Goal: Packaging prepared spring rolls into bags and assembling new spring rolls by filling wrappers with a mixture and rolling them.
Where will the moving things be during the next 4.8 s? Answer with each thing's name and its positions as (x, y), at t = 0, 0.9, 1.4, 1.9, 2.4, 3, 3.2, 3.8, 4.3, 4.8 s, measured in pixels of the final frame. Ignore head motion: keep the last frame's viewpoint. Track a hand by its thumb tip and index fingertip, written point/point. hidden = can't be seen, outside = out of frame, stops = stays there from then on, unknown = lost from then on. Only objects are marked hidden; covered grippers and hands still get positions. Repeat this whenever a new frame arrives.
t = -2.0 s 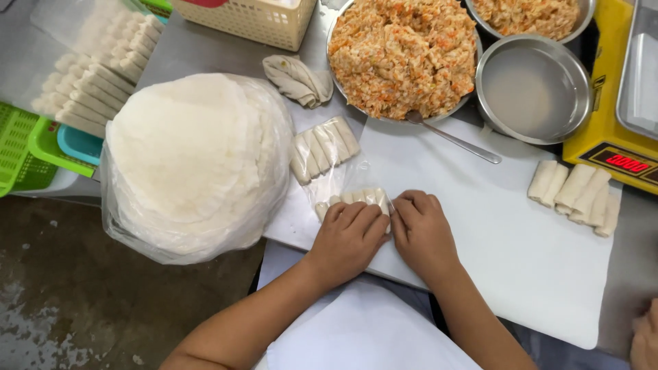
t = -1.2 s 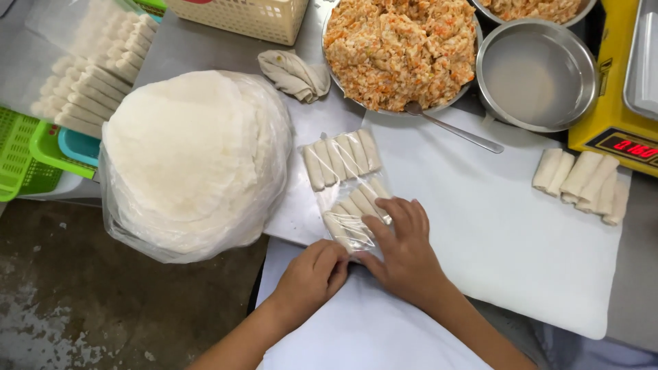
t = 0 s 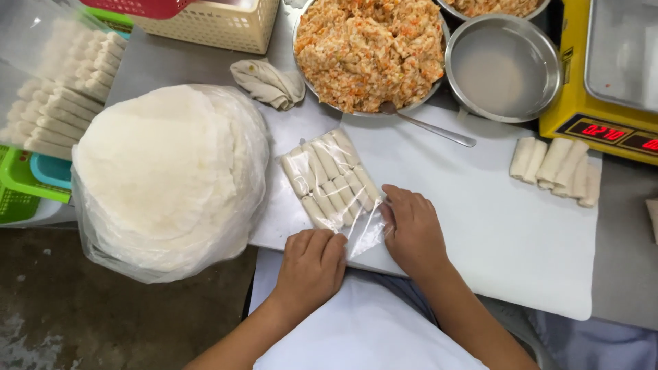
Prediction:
clear bag packed with spring rolls: (331, 183) (327, 180) (332, 177) (331, 175) (330, 174) (327, 176) (328, 176) (332, 177) (326, 185) (301, 313)
left hand: (337, 248)/(342, 243) (332, 260)/(341, 259) (336, 259)/(347, 259) (339, 260)/(350, 259) (342, 248)/(346, 240) (383, 242)/(392, 181) (375, 242)/(389, 185) (379, 253)/(391, 191) (356, 254)/(356, 251) (289, 290)/(276, 268)
right hand: (384, 208)/(385, 190) (343, 229)/(366, 179) (377, 205)/(383, 174) (353, 213)/(368, 180) (359, 223)/(372, 184) (394, 212)/(398, 187) (396, 213)/(401, 188) (401, 215)/(400, 192) (397, 212)/(405, 181) (340, 267)/(333, 251)

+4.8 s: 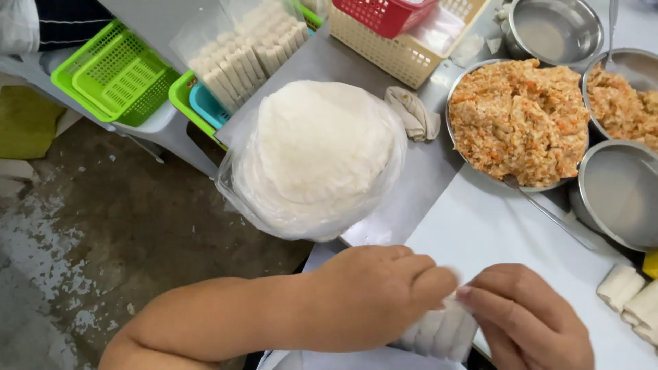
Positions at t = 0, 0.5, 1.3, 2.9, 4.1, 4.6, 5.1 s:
clear bag packed with spring rolls: (440, 329) (194, 25) (244, 43) (317, 57) (317, 57) hidden hidden
clear plastic bag: hidden hidden hidden hidden (502, 301) (425, 280) (424, 221)
bunch of spring rolls: (631, 297) (631, 297) (631, 297) (631, 297) (631, 297) (631, 297) (550, 283)
left hand: (436, 304)/(447, 282) (186, 34)/(180, 44) (231, 42)/(225, 29) (485, 40)/(482, 33) outside/(548, 332) (435, 260)/(415, 252) (489, 293)/(503, 286)
right hand: (478, 306)/(474, 289) (468, 303)/(493, 282) (474, 304)/(478, 289) (475, 309)/(477, 299) (523, 359)/(516, 361) (578, 313)/(568, 317) (539, 293)/(581, 277)

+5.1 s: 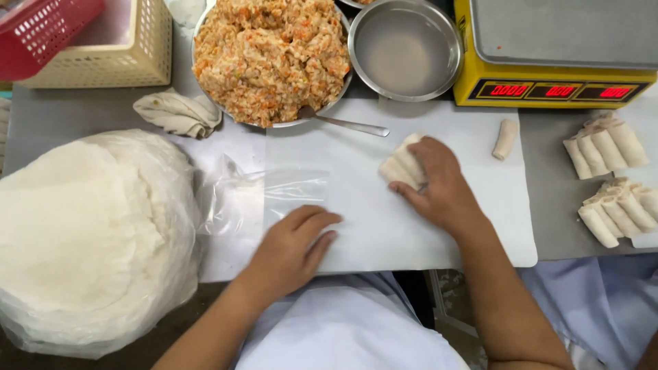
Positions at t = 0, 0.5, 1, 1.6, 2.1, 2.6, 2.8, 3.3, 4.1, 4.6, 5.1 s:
spring roll: hidden (395, 203) (392, 215) (387, 231) (368, 234) (358, 231) (357, 233) (358, 239) (362, 238) (370, 244) (371, 243)
spring roll: hidden (402, 193) (400, 205) (393, 215) (397, 202) (360, 213) (356, 218) (357, 226) (369, 226) (375, 233) (376, 233)
spring roll: hidden (413, 156) (413, 156) (413, 156) (413, 156) (413, 156) (413, 156) (413, 156) (373, 190) (374, 218) (381, 219)
spring roll: hidden (442, 147) (443, 164) (439, 181) stops
bunch of spring rolls: (405, 164) (448, 148) (447, 164) (466, 149) stops
left hand: (334, 233)/(343, 217) (395, 209)/(388, 182) (390, 220)/(394, 194) (378, 239)/(375, 194) (361, 238)/(363, 225) (346, 222)/(347, 218) (345, 224)/(345, 221) (343, 227)/(343, 221) (357, 245)/(361, 202) (361, 227)/(375, 199) (362, 221)/(374, 204)
right hand: (394, 185)/(412, 148) (465, 138)/(468, 121) (441, 171)/(447, 151) (400, 219)/(399, 205) (400, 208)/(404, 200) (366, 221)/(369, 219) (364, 226)/(364, 223) (356, 246)/(358, 216) (391, 208)/(375, 197) (390, 229)/(374, 223) (512, 143)/(525, 131)

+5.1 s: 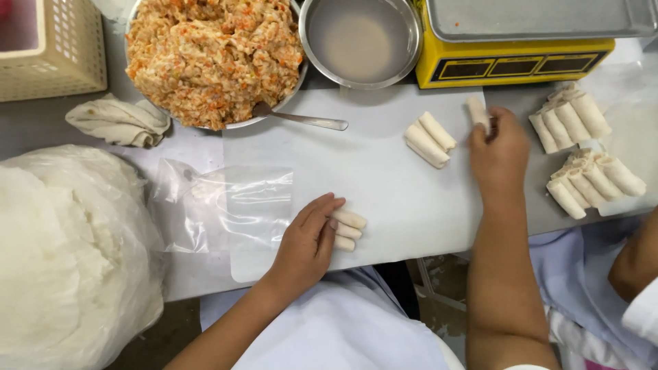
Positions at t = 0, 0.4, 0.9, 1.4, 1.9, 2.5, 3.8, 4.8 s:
spring roll: (343, 244) (347, 246) (347, 245) (343, 244) (345, 245) (343, 244) (346, 243) (332, 230)
spring roll: (347, 232) (352, 235) (351, 234) (348, 233) (349, 234) (348, 232) (348, 232) (334, 219)
spring roll: (351, 219) (355, 224) (355, 222) (352, 221) (353, 222) (352, 221) (352, 220) (335, 208)
spring roll: (479, 114) (354, 212) (358, 209) (355, 209) (358, 211) (356, 210) (352, 210) (330, 200)
spring roll: (427, 145) (427, 145) (410, 160) (352, 192) (361, 199) (358, 196) (350, 197) (338, 185)
spring roll: hidden hidden hidden (428, 149) (428, 149) (364, 173) (348, 189) (333, 184)
left hand: (332, 221)/(343, 202) (345, 217)/(352, 194) (346, 216)/(351, 194) (336, 202)/(341, 173) (341, 205)/(346, 184) (336, 201)/(343, 179) (333, 199)/(327, 158) (270, 236)/(282, 221)
right hand: (480, 125)/(492, 112) (363, 216)/(356, 218) (419, 169)/(419, 154) (367, 200)/(359, 189) (411, 170)/(413, 159) (366, 178)/(365, 164) (386, 192)/(372, 170) (317, 243)/(334, 183)

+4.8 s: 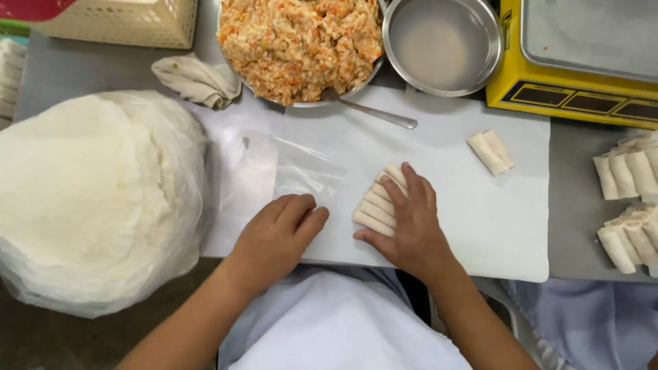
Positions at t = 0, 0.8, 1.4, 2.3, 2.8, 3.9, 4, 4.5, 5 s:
clear plastic bag: (278, 175) (267, 186) (266, 188) (266, 188) (263, 174) (265, 191) (265, 194) (265, 183) (275, 199)
spring roll: (372, 224) (343, 266) (323, 245) (275, 221) hidden (268, 214) (258, 210) (254, 209) (250, 207)
spring roll: (376, 214) (319, 263) (294, 251) (258, 235) hidden (241, 222) (238, 220) (220, 212) (200, 202)
spring roll: (380, 203) (311, 254) (291, 245) (263, 231) hidden (245, 219) (242, 217) (223, 208) (203, 199)
spring roll: (383, 192) hidden hidden (274, 227) hidden (253, 212) (250, 211) (232, 203) (212, 194)
spring roll: (389, 181) hidden hidden (314, 216) hidden hidden hidden hidden (273, 170)
spring roll: (397, 175) hidden hidden (321, 211) (303, 184) (308, 185) (303, 178) (302, 181) (290, 163)
left hand: (312, 216)/(327, 205) (316, 227)/(329, 204) (301, 240)/(302, 236) (285, 258)/(284, 235) (313, 210)/(308, 200) (287, 272)/(289, 270) (275, 269)/(280, 253) (294, 198)/(293, 192) (272, 254)/(272, 243)
right hand: (354, 234)/(387, 179) (332, 272)/(326, 231) (307, 259)/(301, 224) (350, 212)/(344, 191) (335, 227)/(333, 224) (300, 232)/(299, 196) (288, 227)/(298, 194) (323, 237)/(314, 213) (292, 316)/(287, 297)

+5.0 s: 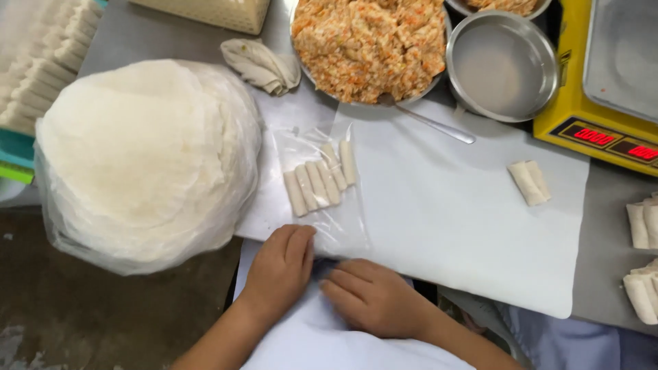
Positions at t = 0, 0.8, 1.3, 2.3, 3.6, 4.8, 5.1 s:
clear plastic bag: (323, 189) (320, 176) (321, 184) (321, 188) (335, 197) (353, 210) (354, 212)
spring roll: (295, 193) (301, 189) (300, 190) (296, 190) hidden (307, 222) (306, 222)
spring roll: (306, 188) (306, 188) (306, 188) (306, 188) (296, 185) (318, 198) (321, 200)
spring roll: (318, 185) (318, 185) (318, 185) (318, 185) (300, 173) (324, 186) (327, 187)
spring roll: (329, 182) (329, 182) (329, 182) (329, 182) (307, 163) (330, 174) (332, 175)
spring roll: (333, 166) (333, 166) (333, 166) (333, 166) (316, 156) (328, 176) (329, 176)
spring roll: (347, 162) (347, 162) (347, 162) (347, 162) (324, 147) (332, 164) (332, 165)
left hand: (309, 242)/(310, 232) (325, 252)/(328, 244) (318, 252)/(324, 246) (320, 256)/(325, 250) (292, 167)/(288, 141) (304, 168)/(305, 165) (306, 171)/(307, 166)
right hand: (331, 304)/(325, 285) (323, 231)/(317, 205) (314, 212)/(314, 197) (321, 222)/(323, 223) (344, 211)/(331, 180) (360, 216)/(340, 200) (359, 218)/(343, 197)

